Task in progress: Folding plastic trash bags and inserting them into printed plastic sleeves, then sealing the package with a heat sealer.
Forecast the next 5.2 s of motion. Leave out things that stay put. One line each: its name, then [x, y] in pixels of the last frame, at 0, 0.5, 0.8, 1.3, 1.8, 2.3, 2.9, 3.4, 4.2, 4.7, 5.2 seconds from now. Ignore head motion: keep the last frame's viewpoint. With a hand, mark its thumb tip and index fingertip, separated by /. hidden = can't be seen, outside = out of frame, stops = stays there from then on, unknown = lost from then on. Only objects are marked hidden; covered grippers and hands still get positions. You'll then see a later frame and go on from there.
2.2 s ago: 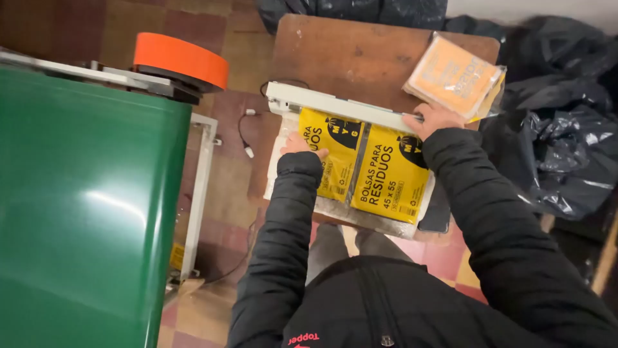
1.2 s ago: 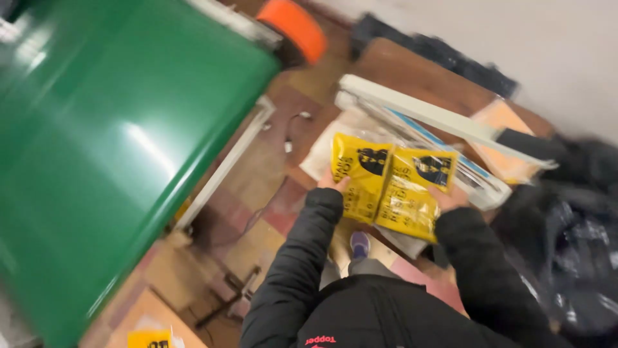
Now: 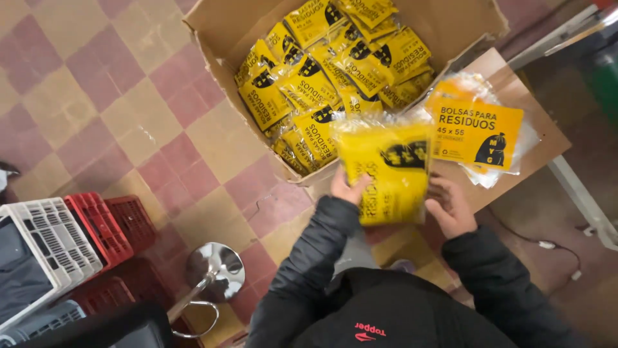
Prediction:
yellow trash bag package: [379, 174] [393, 119] [327, 45] hidden hidden hidden hidden hidden hidden hidden hidden
yellow trash bag package: [386, 172] [398, 108] [331, 34] hidden hidden hidden hidden hidden hidden hidden hidden
left hand: [367, 176]/[358, 159] [369, 114]/[359, 99] [287, 105]/[256, 87] [417, 88]/[404, 88] outside outside outside outside outside outside outside
right hand: [429, 203]/[432, 181] [415, 139]/[417, 122] [343, 55]/[334, 55] [428, 140]/[420, 138] [598, 208]/[590, 203] outside outside outside outside outside outside

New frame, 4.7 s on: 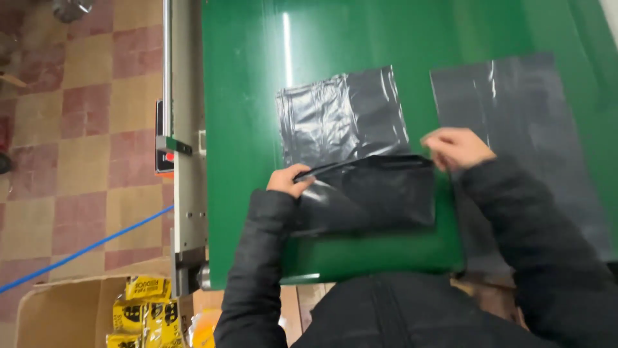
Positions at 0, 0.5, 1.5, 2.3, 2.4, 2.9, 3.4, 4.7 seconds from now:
stack of black trash bags: [352, 155] [353, 135] [369, 181] [378, 209] [382, 209] [359, 224] [349, 218] [349, 218]
stack of black trash bags: [517, 145] [517, 145] [517, 145] [517, 145] [517, 145] [518, 193] [540, 173] [523, 185]
left hand: [313, 179]/[308, 169] [301, 150]/[290, 150] [367, 178]/[359, 148] [344, 188]/[350, 213] [350, 199]/[350, 206] [441, 260]/[436, 222] [492, 208]/[486, 210] [437, 170]/[434, 172]
right hand: [431, 141]/[424, 146] [373, 77]/[379, 60] [355, 173]/[364, 141] [401, 246]/[399, 243] [414, 234]/[409, 228] [508, 282]/[478, 272] [592, 240]/[569, 214] [604, 215]/[588, 200]

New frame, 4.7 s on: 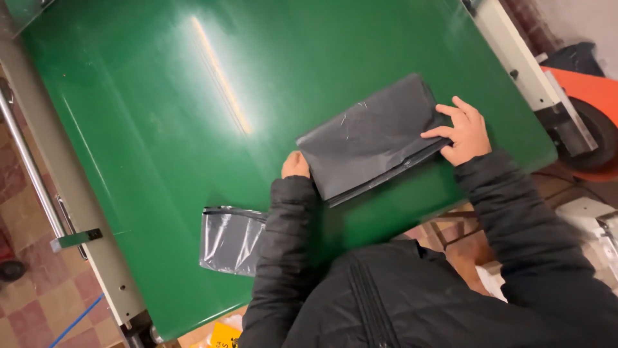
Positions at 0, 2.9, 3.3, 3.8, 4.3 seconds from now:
stack of black trash bags: [372, 141] hidden [370, 228] [352, 241] [323, 265]
yellow printed plastic sleeve: hidden outside [269, 165] [283, 152] [288, 170]
left hand: [305, 153]/[307, 154] outside [272, 235]/[271, 228] [309, 214]/[302, 207] [299, 260]/[287, 255]

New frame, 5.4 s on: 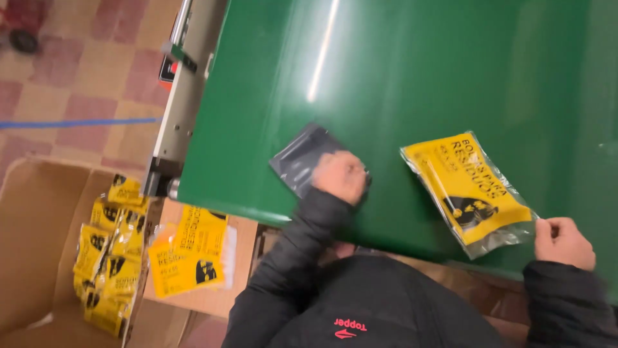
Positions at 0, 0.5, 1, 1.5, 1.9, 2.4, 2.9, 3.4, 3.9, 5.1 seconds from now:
stack of black trash bags: [311, 162] [324, 177] [360, 161] [374, 184] [439, 204] [442, 217] [403, 202] [391, 210] [396, 198] [413, 223]
yellow printed plastic sleeve: [467, 193] [503, 172] stops
yellow printed plastic sleeve: [201, 230] [201, 230] [218, 201] [177, 190] [379, 102] [392, 117] [399, 111] [386, 105] [390, 98] [385, 179]
left hand: [359, 171]/[353, 164] [292, 173]/[284, 169] [238, 187]/[221, 179] [190, 201]/[181, 194] [355, 127]/[363, 125] [396, 169]/[399, 155] [417, 162]/[419, 146] [430, 142]/[435, 139] [421, 146]/[424, 143] [366, 212]/[363, 208]
right hand: [533, 216]/[530, 225] [343, 166]/[357, 140] [369, 162]/[381, 155] [395, 181]/[401, 170] [461, 210]/[465, 192] [464, 229]/[467, 213] [415, 211]/[426, 195] [402, 202]/[410, 192] [405, 198]/[413, 190] [443, 216]/[442, 225]

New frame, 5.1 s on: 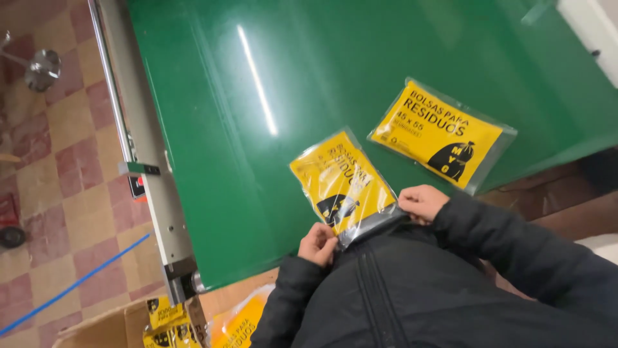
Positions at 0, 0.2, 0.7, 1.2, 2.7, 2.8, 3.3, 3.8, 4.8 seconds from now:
stack of black trash bags: [372, 224] [360, 167] hidden hidden hidden hidden hidden hidden hidden
yellow printed plastic sleeve: [440, 135] [440, 135] [440, 135] [440, 135] hidden hidden [575, 256] [593, 259] outside
yellow printed plastic sleeve: [343, 186] [365, 159] [445, 89] [449, 79] outside outside outside [616, 217] outside
left hand: [332, 235]/[328, 233] [317, 190]/[314, 187] [407, 160]/[399, 155] [451, 123]/[418, 88] [566, 216]/[577, 206] [562, 213]/[566, 207] [575, 173]/[560, 169] [589, 152]/[567, 146] [577, 224]/[616, 204]
right hand: [398, 198]/[402, 205] [399, 129]/[411, 146] [464, 102]/[472, 103] [464, 120]/[470, 120] [615, 265]/outside [598, 260]/[599, 248] [598, 253]/[601, 251] [617, 272]/outside [601, 251]/outside

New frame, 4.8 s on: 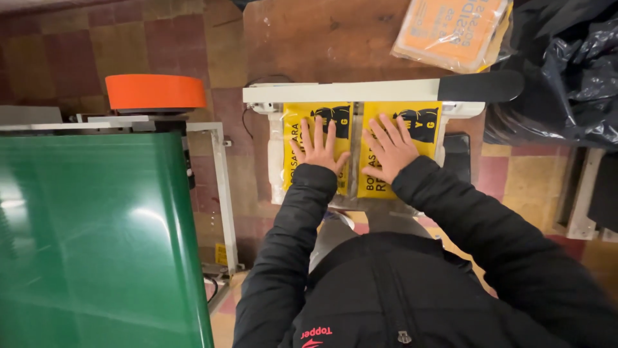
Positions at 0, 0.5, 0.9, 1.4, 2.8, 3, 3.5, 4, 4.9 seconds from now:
white heat sealer lever: [381, 92] [323, 115] [321, 113] [346, 121] [355, 109] [354, 108] [350, 110] [351, 111] [343, 111]
yellow printed plastic sleeve: [317, 148] [317, 148] [317, 148] [317, 148] [317, 148] [317, 148] [317, 148] [317, 148] [314, 167]
left hand: [350, 158]/[331, 126] [368, 179]/[363, 143] [354, 170]/[350, 149] [338, 162]/[307, 140] [342, 169]/[305, 152] [340, 169]/[304, 152] [336, 172]/[299, 156] [324, 171]/[286, 158] [310, 164]/[281, 161]
right hand: [365, 171]/[366, 134] [356, 110]/[378, 93] [357, 111]/[374, 89] [387, 120]/[404, 100] [392, 106]/[411, 89] [391, 104]/[409, 87] [386, 104]/[404, 90] [387, 101]/[402, 85] [384, 96]/[392, 87]

